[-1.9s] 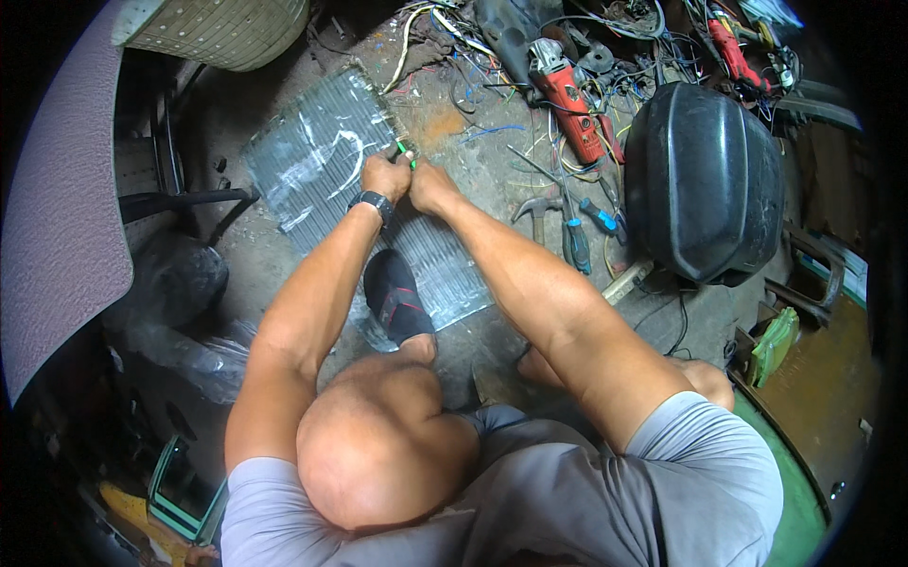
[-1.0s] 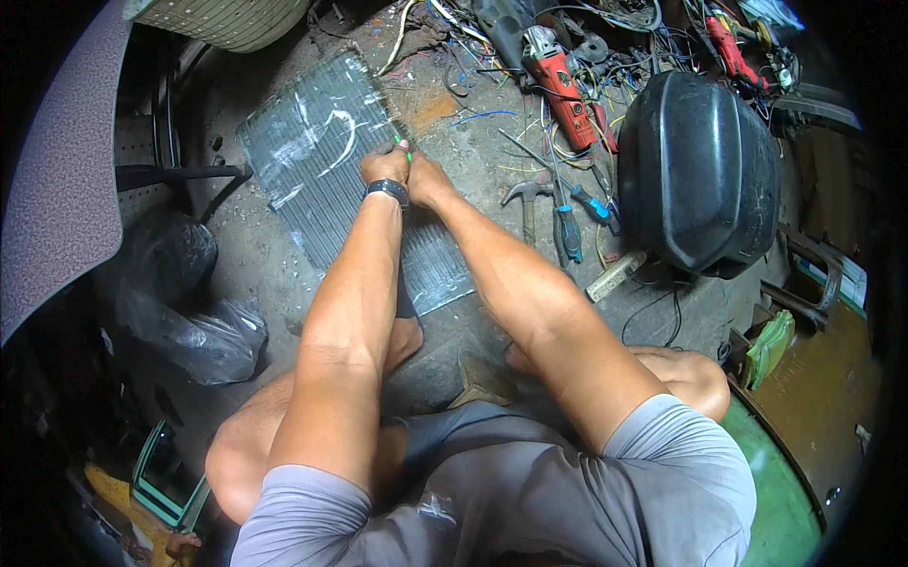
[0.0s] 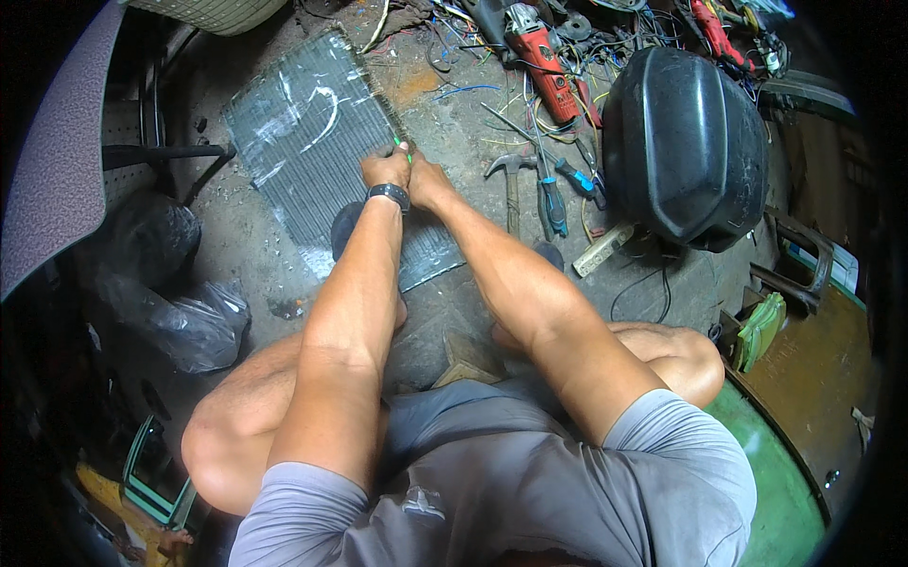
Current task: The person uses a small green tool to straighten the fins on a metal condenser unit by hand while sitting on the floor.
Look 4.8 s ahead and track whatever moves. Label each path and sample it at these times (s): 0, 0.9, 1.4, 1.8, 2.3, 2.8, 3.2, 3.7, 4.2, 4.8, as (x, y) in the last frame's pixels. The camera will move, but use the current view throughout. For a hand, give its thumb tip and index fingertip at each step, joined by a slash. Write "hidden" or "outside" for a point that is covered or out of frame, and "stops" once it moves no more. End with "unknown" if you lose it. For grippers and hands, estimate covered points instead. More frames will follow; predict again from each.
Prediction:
small green hand tool: (404, 149) (414, 171) (423, 189) (432, 205) (440, 220) (451, 238) (452, 240) (451, 233) (450, 233) (459, 246)
left hand: (403, 143)/(393, 147) (420, 170)/(408, 172) (426, 187)/(416, 189) (433, 202)/(423, 203) (443, 220)/(432, 219) (453, 235)/(443, 235) (454, 236)/(445, 235) (452, 227)/(442, 224) (451, 230)/(442, 230) (461, 240)/(451, 240)
right hand: (401, 177)/(417, 163) (417, 206)/(426, 188) (424, 224)/(438, 207) (430, 241)/(442, 218) (444, 256)/(451, 238) (454, 272)/(460, 251) (461, 274)/(466, 254) (460, 262)/(465, 248) (463, 268)/(465, 247) (466, 274)/(471, 254)

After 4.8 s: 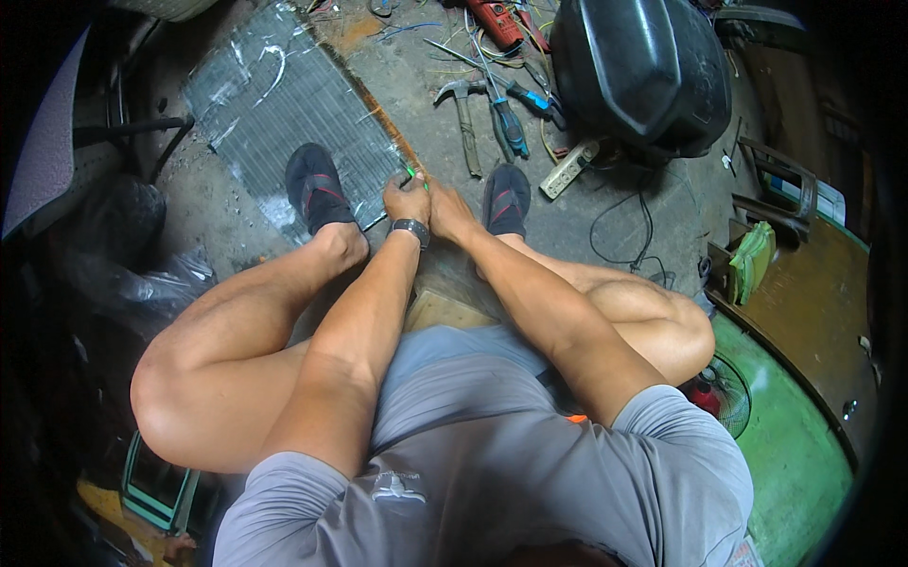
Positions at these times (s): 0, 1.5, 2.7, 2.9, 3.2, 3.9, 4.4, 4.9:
small green hand tool: (417, 179) (425, 210) (295, 40) (273, 16) (276, 14) stops
left hand: (418, 171)/(408, 175) (435, 204)/(422, 206) (299, 35)/(291, 40) (276, 13)/(270, 19) (277, 9)/(272, 16) (278, 12)/(276, 19) stops
right hand: (427, 206)/(431, 186) (440, 231)/(442, 219) (295, 49)/(309, 50) (274, 28)/(287, 27) (277, 32)/(291, 23) (275, 34)/(288, 29) stops

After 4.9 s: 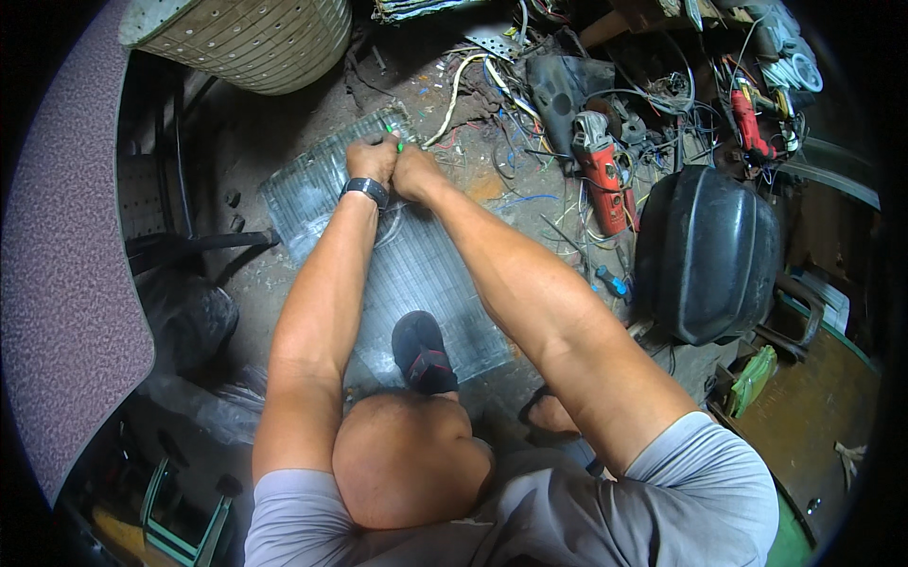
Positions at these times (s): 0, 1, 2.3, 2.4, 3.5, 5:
small green hand tool: (394, 137) (407, 162) (417, 187) (419, 191) (436, 225) (452, 255)
left hand: (397, 132)/(395, 139) (410, 156)/(403, 161) (420, 181)/(416, 189) (421, 185)/(417, 193) (440, 220)/(433, 226) (448, 255)/(440, 262)
right hand: (395, 168)/(405, 163) (407, 190)/(417, 184) (420, 217)/(431, 205) (423, 221)/(433, 209) (439, 248)/(447, 246) (451, 277)/(457, 273)

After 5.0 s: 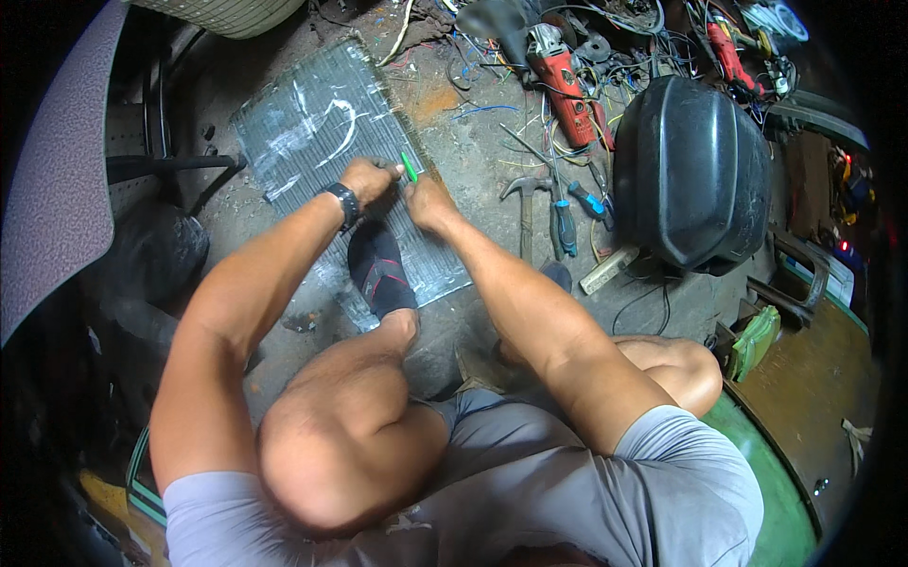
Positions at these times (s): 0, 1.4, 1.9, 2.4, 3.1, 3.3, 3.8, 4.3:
small green hand tool: (410, 167) (425, 187) (427, 203) (439, 220) (445, 239) (452, 245) (459, 263) (463, 271)
left hand: (404, 166)/(398, 176) (423, 187)/(417, 191) (426, 200)/(421, 203) (438, 217)/(431, 221) (444, 236)/(437, 238) (451, 242)/(444, 243) (461, 260)/(452, 261) (464, 268)/(456, 270)
right hand: (408, 188)/(417, 188) (422, 220)/(430, 207) (422, 236)/(432, 218) (436, 253)/(448, 238) (446, 268)/(456, 255) (455, 272)/(459, 260) (456, 290)/(468, 276) (466, 294)/(472, 283)

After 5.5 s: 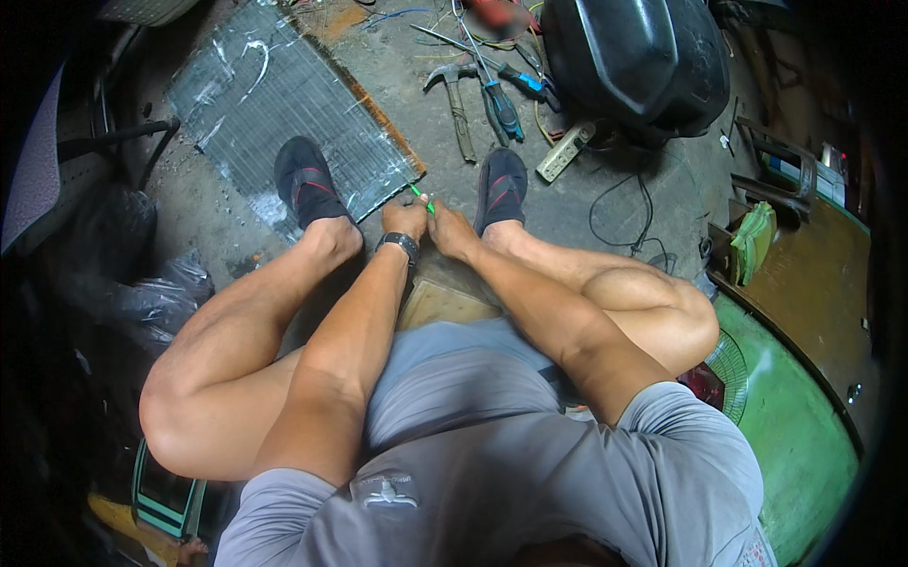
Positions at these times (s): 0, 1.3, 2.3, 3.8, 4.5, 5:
small green hand tool: (423, 198) (284, 70) (255, 14) (261, 21) (266, 31) (270, 38)
left hand: (423, 195)/(414, 202) (282, 70)/(279, 77) (254, 10)/(250, 19) (260, 15)/(261, 28) (267, 28)/(269, 39) (272, 32)/(273, 42)
right hand: (430, 217)/(437, 212) (280, 88)/(296, 81) (254, 33)/(269, 23) (259, 43)/(273, 31) (266, 49)/(281, 41) (269, 53)/(284, 48)

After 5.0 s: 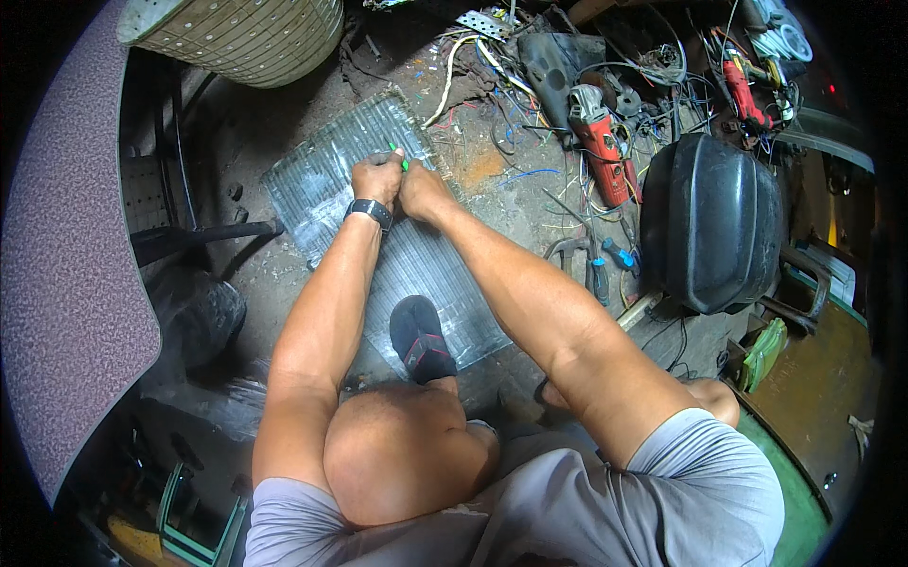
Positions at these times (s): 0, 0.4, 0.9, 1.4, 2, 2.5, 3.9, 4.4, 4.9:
small green hand tool: (400, 157) (406, 166) (411, 179) (419, 193) (433, 210) (438, 219) (442, 231) (456, 247) (462, 267)
left hand: (402, 151)/(400, 159) (406, 161)/(403, 168) (412, 172)/(409, 179) (421, 187)/(419, 197) (434, 201)/(430, 211) (437, 213)/(434, 223) (439, 224)/(433, 236) (448, 241)/(445, 253) (459, 263)/(451, 270)
right hand: (404, 183)/(415, 175) (408, 188)/(421, 184) (416, 199)/(426, 197) (422, 212)/(432, 213) (434, 226)/(443, 227) (441, 237)/(449, 237) (440, 262)/(451, 248) (459, 279)/(464, 266) (465, 301)/(470, 288)

